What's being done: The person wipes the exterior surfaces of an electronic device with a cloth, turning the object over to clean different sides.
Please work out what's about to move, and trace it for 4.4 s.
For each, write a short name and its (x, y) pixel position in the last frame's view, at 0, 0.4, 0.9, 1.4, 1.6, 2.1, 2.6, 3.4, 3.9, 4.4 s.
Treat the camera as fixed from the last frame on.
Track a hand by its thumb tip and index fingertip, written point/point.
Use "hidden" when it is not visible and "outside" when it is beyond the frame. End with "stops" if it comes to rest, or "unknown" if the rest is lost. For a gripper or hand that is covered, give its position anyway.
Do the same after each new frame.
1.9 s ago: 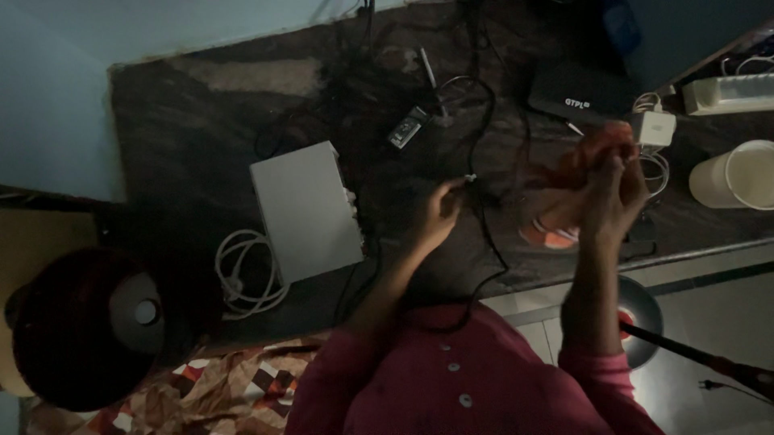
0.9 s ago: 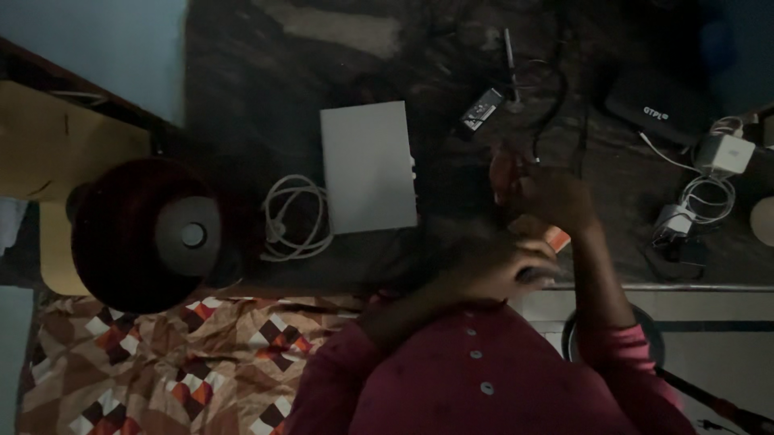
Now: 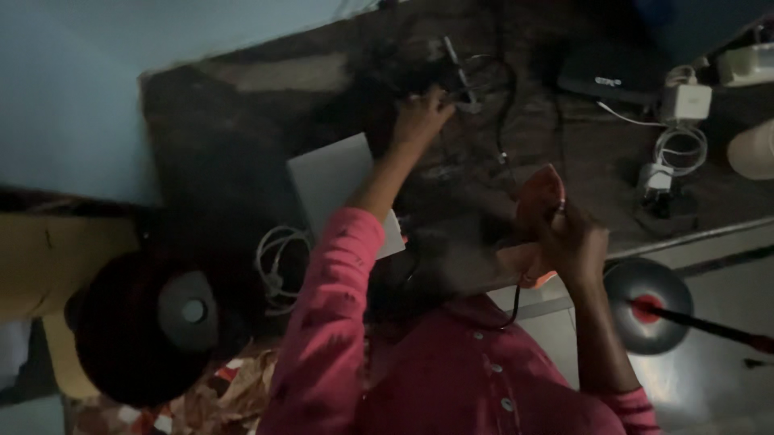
orange patterned cloth: (535, 230) (547, 227) (554, 218) (585, 174) (522, 161) (488, 165) (572, 116) (537, 74) (564, 36) (667, 180)
black power adapter: (426, 92) (390, 57) (418, 37) (408, 16) stops
black power cable: (515, 302) (527, 242) (534, 136) (555, 243) (637, 189) stops
left hand: (437, 115)/(446, 102) (381, 58)/(376, 64) (410, 63)/(412, 58) (444, 131)/(444, 129) (442, 133)/(450, 128) (430, 101)/(447, 96) (489, 112)/(489, 76) (455, 122)/(467, 115) (447, 141)/(460, 135) (542, 131)/(548, 116)
right hand: (542, 217)/(558, 219) (557, 228)/(572, 225) (559, 218)/(576, 217) (587, 163)/(600, 162) (526, 150)/(537, 139) (501, 144)/(496, 115) (560, 93)/(553, 72) (545, 53)/(548, 42) (562, 6)/outside (634, 133)/(629, 110)

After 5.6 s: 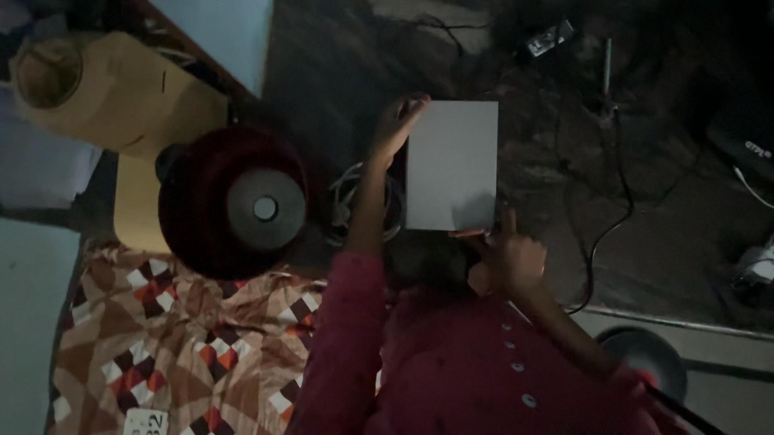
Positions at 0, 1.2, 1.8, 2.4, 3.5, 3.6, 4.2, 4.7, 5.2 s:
orange patterned cloth: (484, 260) (503, 42) (501, 56) (629, 204) (601, 268) (605, 272) (611, 243) (627, 250) (633, 246)
white box-shaped voltage stabilizer: (451, 166) (378, 62) (334, 29) (316, 27) (307, 43) stops
left hand: (422, 100)/(416, 114) (312, 75)/(308, 74) (402, 38)/(355, 11) (383, 32)/(370, 2) (467, 136)/(455, 102) (478, 141)/(453, 104) (480, 136)/(474, 111) (485, 155)/(488, 142) (576, 119)/(589, 103)
right hand: (468, 237)/(510, 205) (457, 55)/(443, 23) (490, 45)/(516, 7) (656, 180)/(675, 169) (705, 271)/(647, 264) (694, 254)/(633, 247) (706, 229)/(660, 210) (709, 248)/(674, 230) (674, 224)/(679, 214)

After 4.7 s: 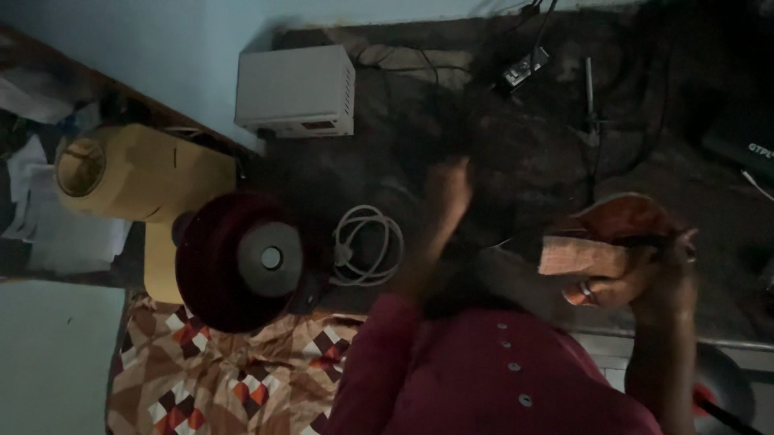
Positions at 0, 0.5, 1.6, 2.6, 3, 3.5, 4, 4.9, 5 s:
orange patterned cloth: (607, 248) (610, 242) (547, 269) (533, 275) (564, 246) (571, 229) (584, 227) (634, 298) (676, 308)
black power adapter: (525, 68) (525, 68) (525, 68) (525, 68) (525, 68) (521, 78) (517, 163) (441, 282) (454, 282)
black power cable: (591, 187) (591, 187) (591, 187) (591, 187) (571, 204) (594, 189) (635, 192) (635, 208) (656, 215)
left hand: (464, 173)/(465, 161) (527, 127)/(536, 112) (487, 233)/(486, 227) (492, 238)/(497, 218) (499, 205)/(506, 181) (540, 95)/(528, 63) (518, 182)/(519, 154) (428, 289)/(446, 263) (443, 288)/(455, 259)
right hand: (683, 237)/(649, 224) (641, 215)/(649, 208) (551, 274)/(564, 272) (544, 254)/(545, 235) (590, 225)/(591, 196) (588, 215)/(599, 182) (597, 211)/(608, 182) (646, 249)/(666, 222) (697, 275)/(723, 246)

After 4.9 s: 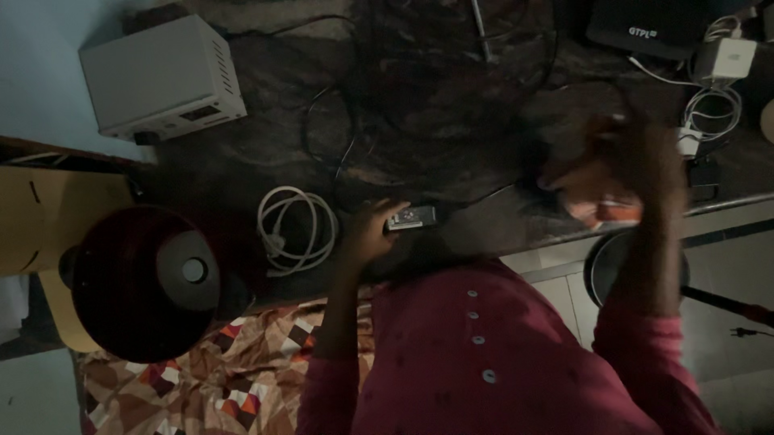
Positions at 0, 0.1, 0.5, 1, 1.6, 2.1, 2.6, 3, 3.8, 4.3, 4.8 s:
orange patterned cloth: (595, 184) (637, 184) (642, 199) (535, 160) (552, 164) (510, 171) (574, 207) (503, 217) (505, 171) (461, 186) (500, 176)
black power adapter: (411, 219) (421, 213) (468, 158) (467, 162) (467, 158) (461, 144) (455, 131) (461, 124) (464, 149) (495, 154) (463, 168)
black power cable: (580, 85) (601, 86) (616, 125) stops
left hand: (396, 235)/(405, 203) (410, 228)/(414, 195) (462, 184)/(458, 146) (451, 199)/(446, 157) (456, 190)/(443, 157) (444, 194)/(438, 158) (445, 186)/(437, 152) (445, 183)/(438, 151) (445, 187)/(435, 157) (437, 181)/(433, 162) (447, 185)/(432, 157)
right hand: (598, 130)/(614, 93) (653, 144)/(675, 104) (717, 178)/(724, 145) (500, 196)/(508, 161) (494, 184)/(499, 148) (452, 195)/(453, 161) (594, 230)/(606, 225) (517, 224)/(554, 208) (482, 167)/(496, 152) (451, 200)/(441, 169) (496, 181)/(487, 157)

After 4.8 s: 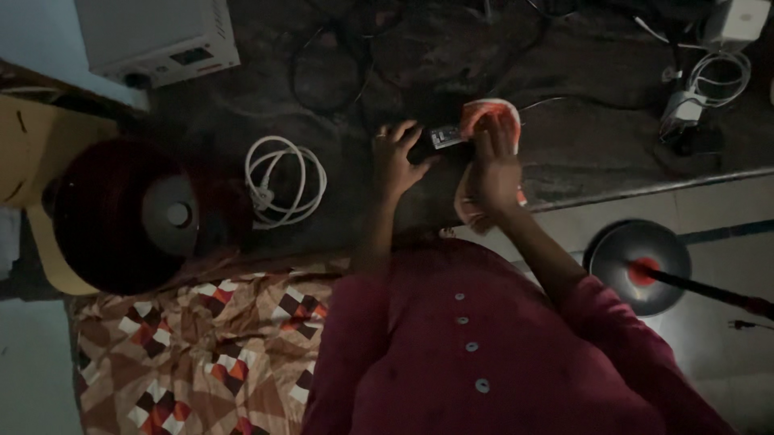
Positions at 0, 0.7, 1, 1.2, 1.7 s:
orange patterned cloth: (489, 151) (499, 155) (460, 159) (493, 155) (472, 153)
black power adapter: (447, 135) (456, 140) (488, 129) (458, 136) (498, 122)
right hand: (484, 157)/(477, 131) (490, 161)/(478, 135) (450, 170)/(436, 149) (489, 159)/(477, 141) (472, 159)/(458, 141)

